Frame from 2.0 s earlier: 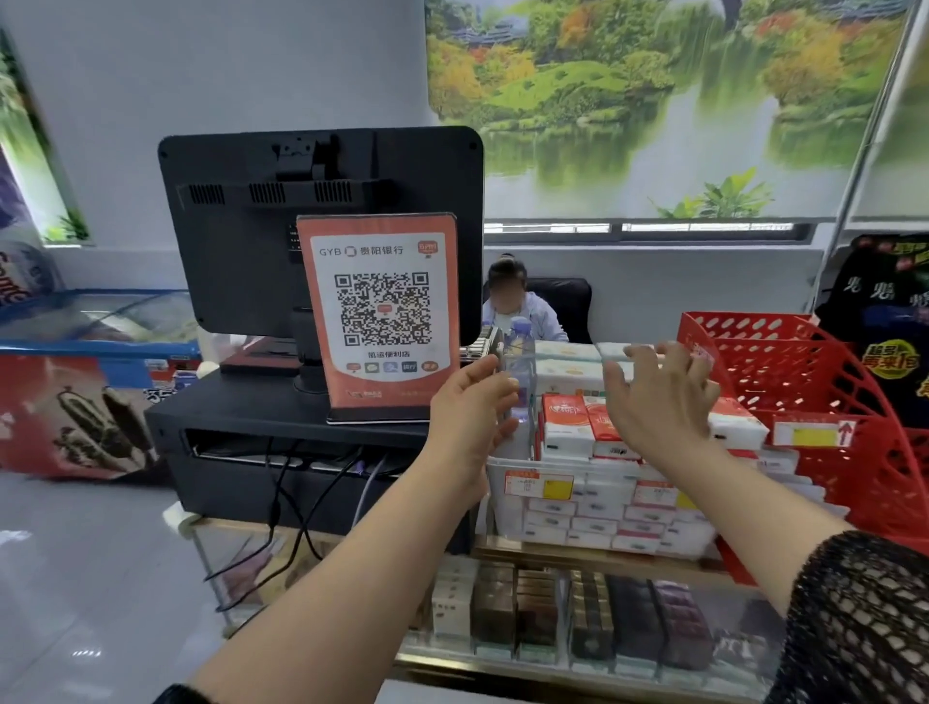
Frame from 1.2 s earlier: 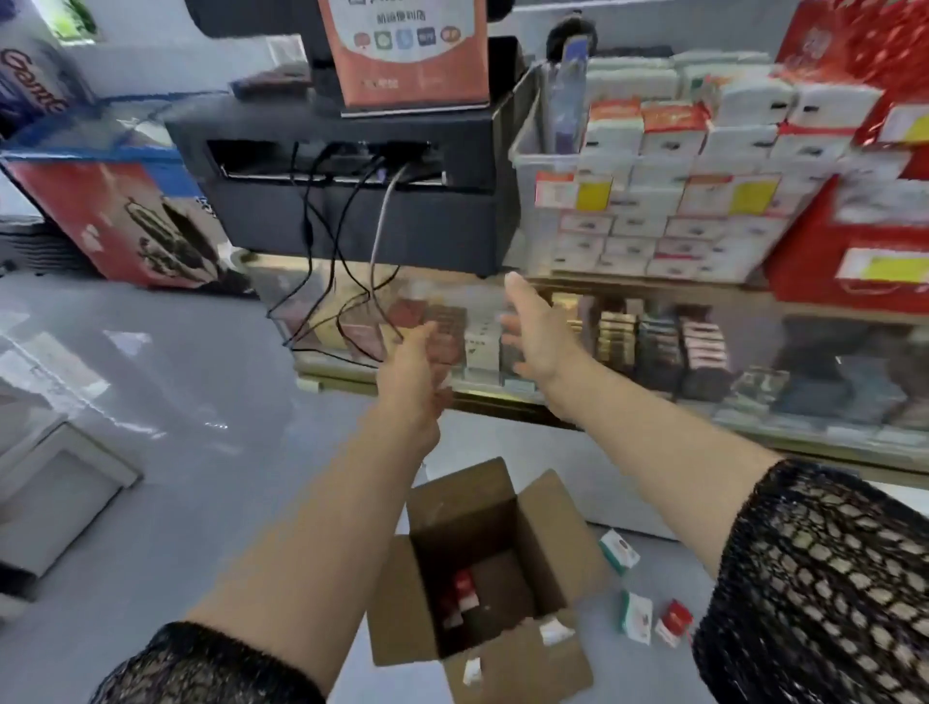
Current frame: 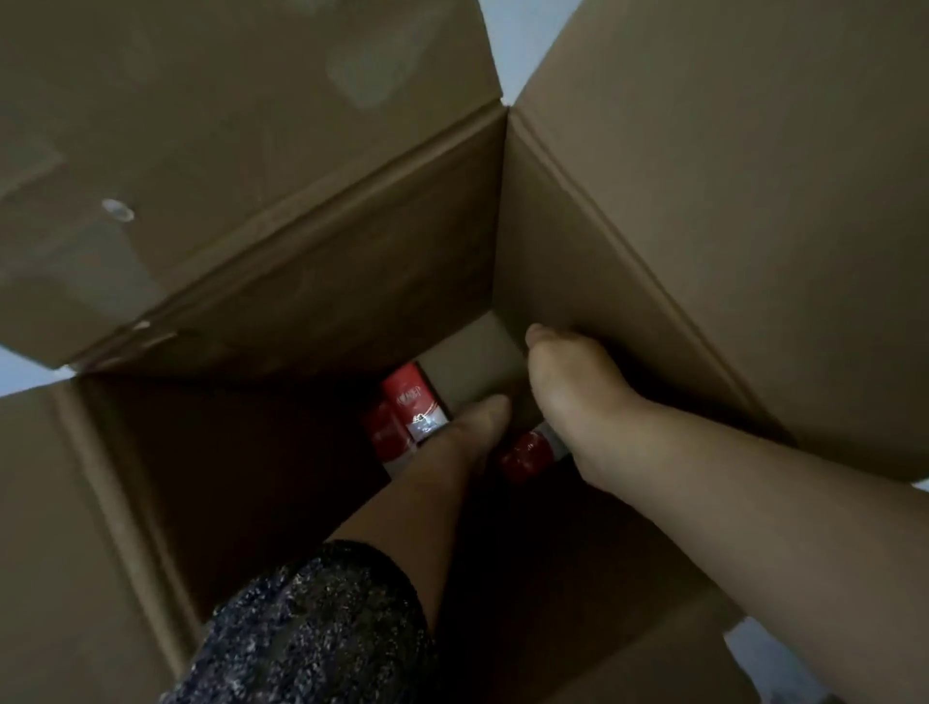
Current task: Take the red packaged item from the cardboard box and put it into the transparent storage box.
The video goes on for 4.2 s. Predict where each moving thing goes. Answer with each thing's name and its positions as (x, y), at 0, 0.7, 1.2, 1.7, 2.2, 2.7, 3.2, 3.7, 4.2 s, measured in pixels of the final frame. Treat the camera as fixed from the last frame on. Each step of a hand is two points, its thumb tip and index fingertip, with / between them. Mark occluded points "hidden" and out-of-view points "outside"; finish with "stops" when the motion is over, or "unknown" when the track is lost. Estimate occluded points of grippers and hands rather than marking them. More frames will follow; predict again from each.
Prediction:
red and white tissue pack: (531, 454) hidden hidden (467, 367) hidden hidden hidden hidden hidden

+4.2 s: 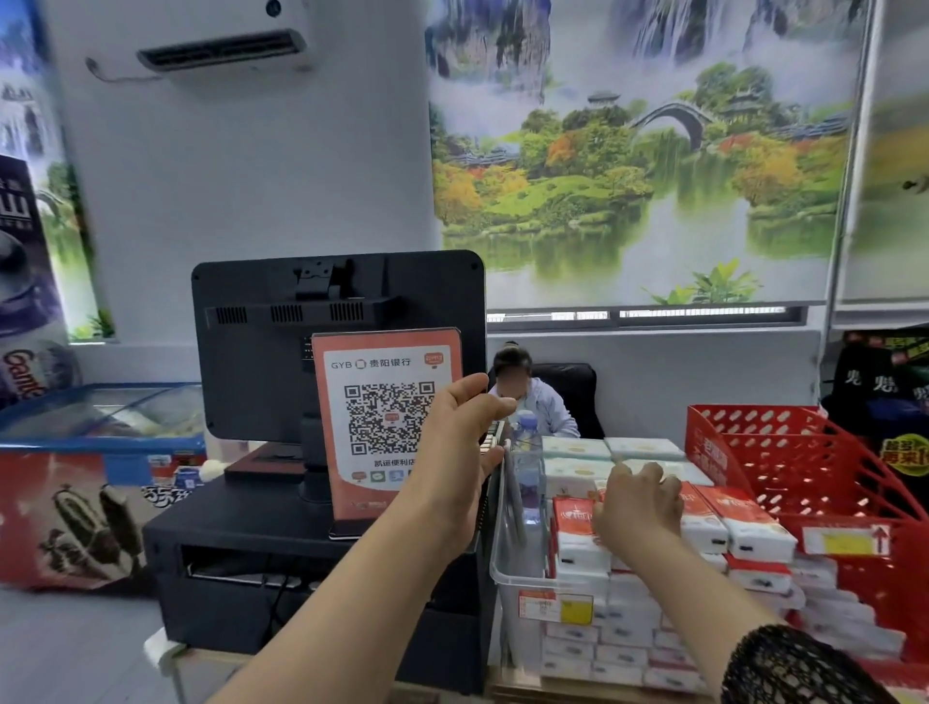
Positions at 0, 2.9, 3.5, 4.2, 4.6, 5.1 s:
red and white tissue pack: (624, 525) hidden hidden hidden hidden (643, 522)
left hand: (507, 408)/(496, 379) outside outside outside outside outside
right hand: (604, 494)/(620, 473) outside outside outside outside outside/(576, 623)

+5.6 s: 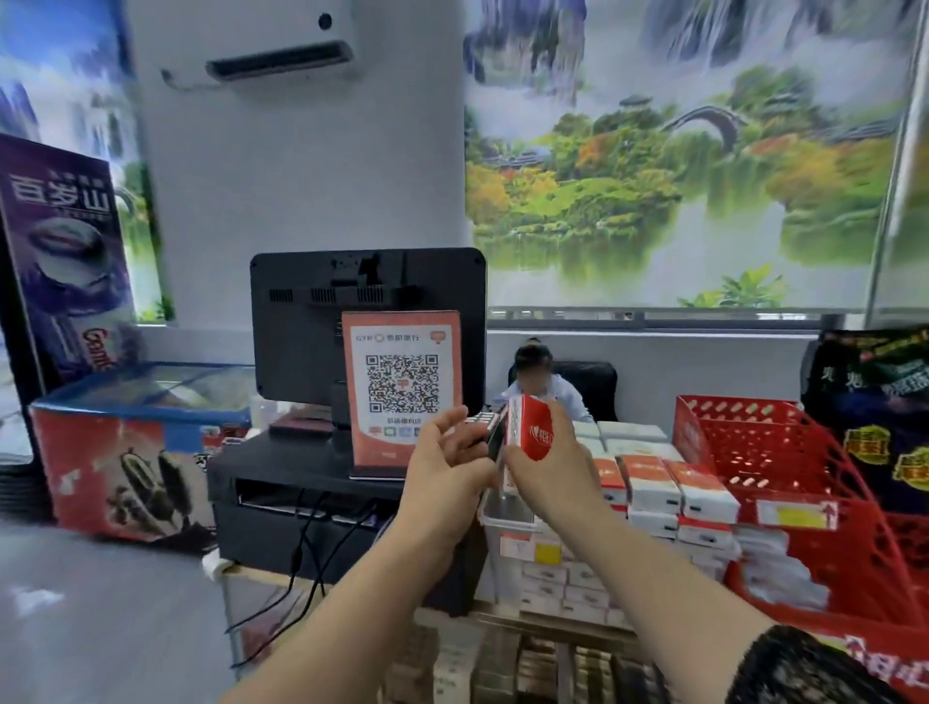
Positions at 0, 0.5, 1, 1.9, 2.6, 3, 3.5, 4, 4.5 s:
red and white tissue pack: (530, 428) (545, 453) (550, 468) (550, 485) stops
left hand: (489, 476)/(472, 410) (476, 402)/(464, 367) (472, 412)/(462, 382) (419, 573)/(429, 583) outside unknown
right hand: (507, 442)/(538, 397) (534, 453)/(551, 439) (525, 460)/(558, 446) (495, 534)/(476, 561) outside outside outside outside outside

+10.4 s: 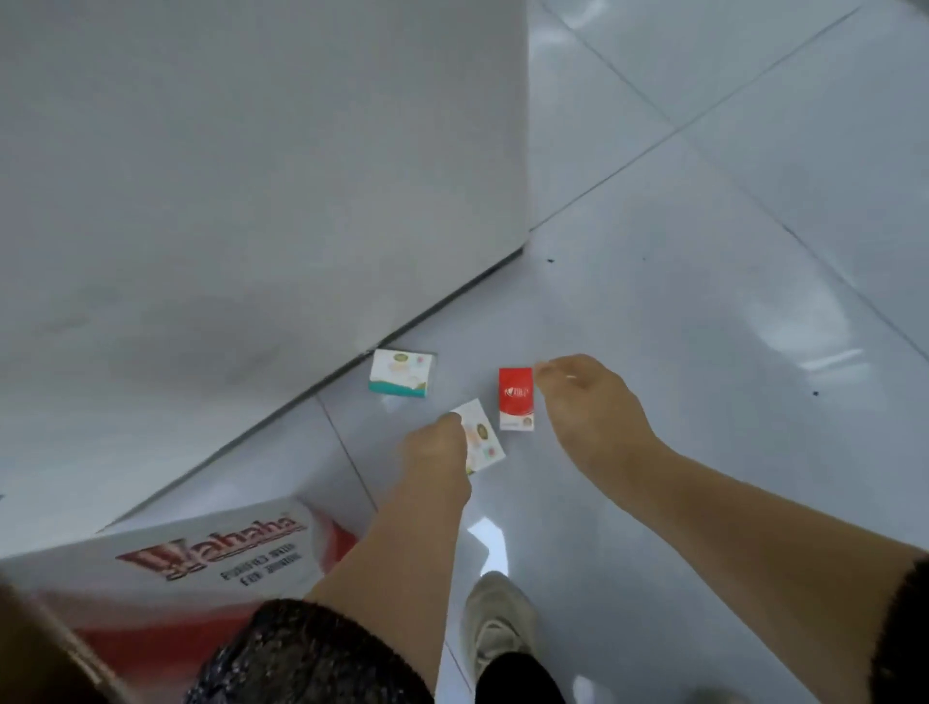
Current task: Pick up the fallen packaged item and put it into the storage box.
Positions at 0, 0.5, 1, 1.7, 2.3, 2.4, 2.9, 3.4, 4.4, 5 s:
white and teal tissue pack: (476, 437) (471, 432) (469, 419) (474, 260) hidden hidden hidden hidden hidden hidden
left hand: (466, 424)/(460, 432) (502, 443)/(480, 450) (483, 438)/(479, 417) (490, 315)/(480, 211) unknown
right hand: (542, 353)/(538, 366) (536, 402)/(536, 395) (517, 396)/(522, 385) (492, 74)/(548, 72) unknown

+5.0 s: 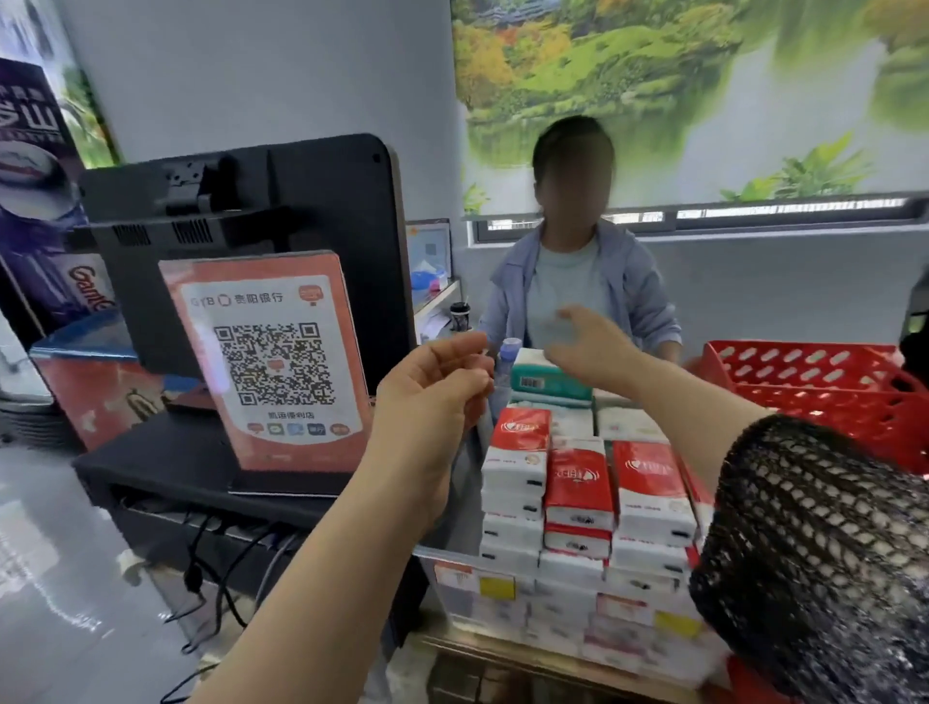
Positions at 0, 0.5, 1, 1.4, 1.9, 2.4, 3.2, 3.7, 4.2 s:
left hand: (483, 374)/(491, 339) (764, 466)/(761, 429) outside outside outside outside outside outside outside
right hand: (546, 346)/(558, 308) (914, 454)/(874, 456) outside outside outside outside outside outside outside

